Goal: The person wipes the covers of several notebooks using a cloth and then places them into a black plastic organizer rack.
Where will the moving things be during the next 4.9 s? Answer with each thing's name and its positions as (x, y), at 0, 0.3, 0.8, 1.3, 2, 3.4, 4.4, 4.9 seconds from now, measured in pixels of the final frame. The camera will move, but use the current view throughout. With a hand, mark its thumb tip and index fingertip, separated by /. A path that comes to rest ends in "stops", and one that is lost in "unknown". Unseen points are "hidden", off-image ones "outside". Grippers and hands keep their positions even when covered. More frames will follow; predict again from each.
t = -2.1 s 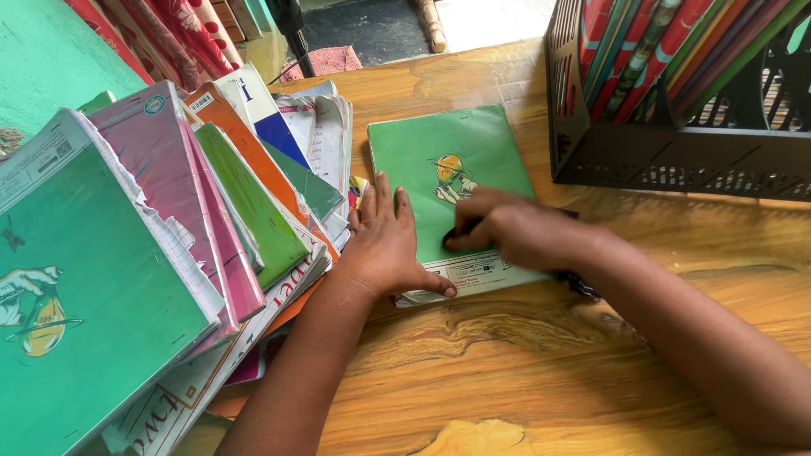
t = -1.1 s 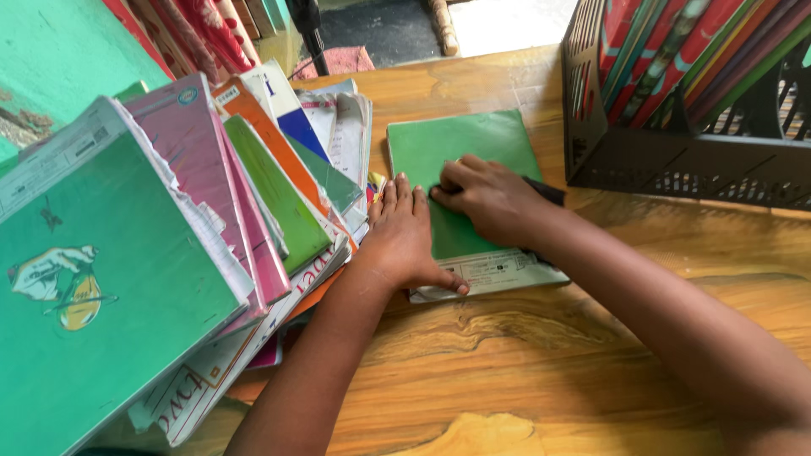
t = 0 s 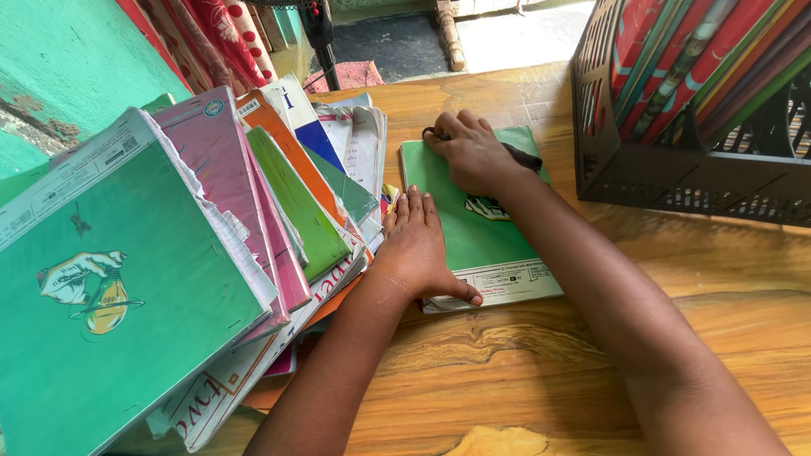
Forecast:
green notebook with light bulb drawing: (485, 219) (486, 212) (485, 213) (486, 210) (484, 224) outside (798, 44) (800, 49)
black cloth: (513, 155) (538, 178) (632, 259) (696, 262) (677, 278) stops
left hand: (476, 307)/(421, 193) (475, 307)/(418, 194) (473, 306)/(415, 192) (469, 301)/(425, 194) (415, 209)/(403, 185) (729, 183)/(741, 116) (717, 198)/(735, 117) (689, 204)/(734, 112)
right hand: (455, 155)/(425, 135) (467, 184)/(437, 166) (558, 275)/(522, 256) (587, 235)/(592, 217) (557, 262)/(568, 206) outside (775, 46)/(802, 6) (774, 57)/outside

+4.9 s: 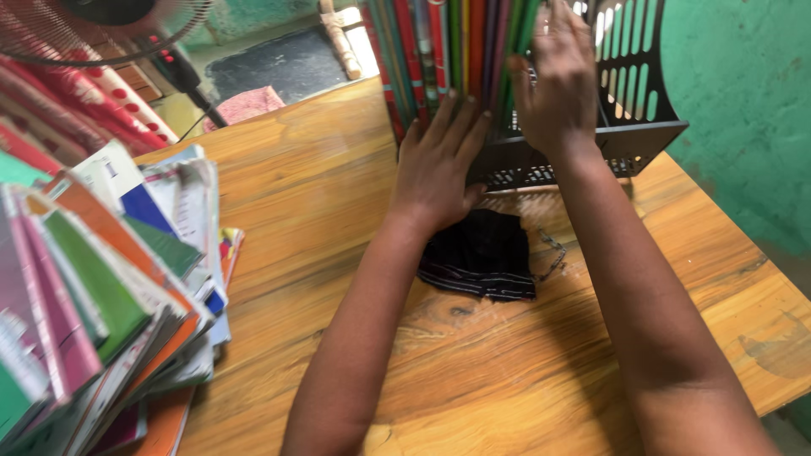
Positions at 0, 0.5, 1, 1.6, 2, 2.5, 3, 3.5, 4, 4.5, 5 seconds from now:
green notebook with light bulb drawing: (520, 51) (542, 62) stops
teal-green Studymate notebook: (10, 386) (10, 386) (34, 346) (208, 292) (294, 161) (376, 262) (372, 252) (372, 263) (378, 265) (379, 267) (392, 273)
black cloth: (479, 256) (479, 256) (479, 256) (479, 256) (479, 256) (479, 256) (488, 276) (395, 260) (373, 210) (342, 209) (405, 231)
left hand: (480, 192)/(483, 112) (337, 284)/(316, 226) (119, 435)/(0, 360) (238, 389)/(211, 336) (218, 339)/(126, 272) (301, 351)/(298, 319) (350, 342)/(308, 264) (352, 347)/(299, 264) (351, 351)/(284, 265) (351, 351)/(275, 262) (356, 359)/(289, 266)
right hand: (513, 57)/(541, 10) (507, 123)/(545, 65) (256, 307)/(216, 280) (237, 294)/(234, 239) (359, 217)/(344, 182) (414, 229)/(400, 211) (446, 268)/(430, 230) (362, 252)/(340, 251) (317, 243)/(301, 209) (289, 246)/(264, 220) (360, 282)/(347, 276)

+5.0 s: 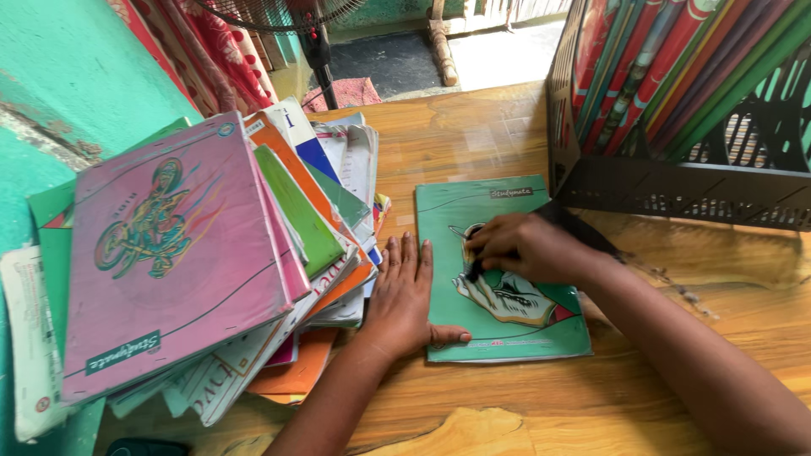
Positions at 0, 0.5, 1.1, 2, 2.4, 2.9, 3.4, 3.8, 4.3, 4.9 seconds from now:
black cloth: (560, 225) (541, 249) (543, 252) (578, 224) (548, 227) (546, 257) (528, 258) (492, 233) (518, 220) (504, 222)
left hand: (470, 342)/(419, 236) (469, 338)/(417, 237) (466, 336)/(418, 238) (473, 333)/(420, 241) (473, 319)/(420, 244) (455, 289)/(423, 251) stops
right hand: (487, 268)/(474, 258) (455, 287)/(447, 277) (450, 290)/(440, 282) (479, 223)/(496, 179) (460, 241)/(450, 211) (463, 264)/(448, 233) (467, 255)/(452, 230) (443, 224)/(422, 210) (455, 203)/(452, 203) (445, 225)/(426, 214)

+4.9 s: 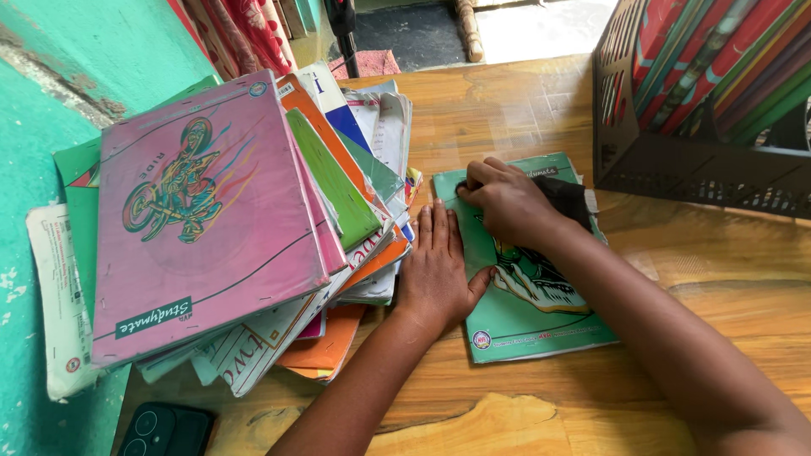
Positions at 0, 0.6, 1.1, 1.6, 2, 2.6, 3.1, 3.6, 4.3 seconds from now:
black cloth: (558, 200) (566, 195) (552, 205) (539, 207) (633, 220) (660, 220) (608, 230) (589, 252) (664, 233)
left hand: (492, 268)/(446, 211) (493, 267)/(448, 209) (492, 266)/(447, 209) (488, 270)/(442, 212) (489, 267)/(443, 211) (469, 263)/(454, 220) (466, 281)/(459, 217) (489, 305)/(458, 214) (487, 279)/(449, 208)
right hand: (479, 206)/(459, 193) (482, 194)/(464, 186) (489, 200)/(459, 195) (465, 224)/(440, 192) (536, 223)/(531, 178) (570, 210)/(545, 194) (536, 250)/(508, 246) (508, 291)/(490, 280) (568, 219)/(552, 213)

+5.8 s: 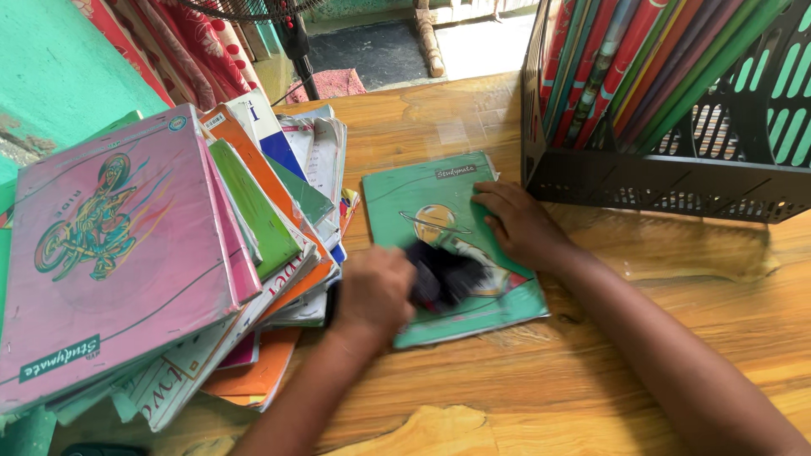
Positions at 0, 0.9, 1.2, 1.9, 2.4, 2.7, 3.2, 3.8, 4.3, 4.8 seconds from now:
teal-green Studymate notebook: (450, 248) (449, 247) (445, 244) (447, 248) (444, 244) (445, 249) (434, 235) (436, 233) (432, 221) (430, 266)
black cloth: (433, 275) (390, 220) (462, 274) (384, 293) (431, 236) (434, 244) (417, 259) (398, 249) (395, 203) (391, 260)
left hand: (403, 295)/(402, 287) (412, 209)/(407, 205) (457, 287)/(463, 276) (373, 305)/(376, 302) (456, 223)/(452, 220) (453, 242)/(459, 233) (471, 251)/(478, 247) (464, 259)/(468, 255) (471, 186)/(474, 173) (460, 257)/(458, 242)
right hand: (487, 220)/(476, 199) (483, 221)/(473, 201) (483, 221)/(473, 199) (482, 222)/(472, 201) (495, 217)/(480, 187) (502, 214)/(479, 188) (497, 201)/(490, 165) (503, 203)/(498, 156) (502, 200)/(495, 152) (492, 215)/(501, 205)

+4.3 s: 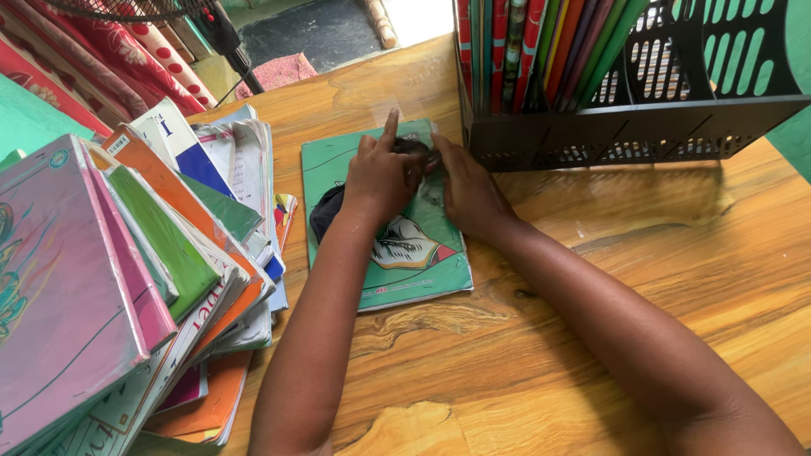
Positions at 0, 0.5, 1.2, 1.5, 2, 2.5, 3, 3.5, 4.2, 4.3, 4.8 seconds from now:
teal-green Studymate notebook: (383, 215) (388, 264) (392, 260) (393, 256) stops
black cloth: (342, 203) (345, 264) (328, 224) (329, 231) (332, 227) (320, 225) (303, 216) (300, 219) (340, 255) (341, 271) (336, 240)
left hand: (419, 171)/(421, 156) (417, 249)/(414, 233) (406, 191)/(410, 164) (416, 204)/(430, 189) (408, 186)/(418, 176) (388, 182)/(400, 176) (370, 169)/(372, 172) (362, 182)/(362, 184) (399, 225)/(394, 220) (399, 240)/(394, 237) (336, 246)/(338, 242)
right hand: (452, 182)/(435, 132) (444, 200)/(451, 188) (427, 211)/(439, 183) (431, 208)/(436, 167) (426, 203)/(439, 145) (422, 205)/(440, 148) (423, 207)/(443, 144) (422, 206)/(443, 144) (433, 201)/(431, 150) (439, 191)/(429, 153) (440, 194)/(429, 166)

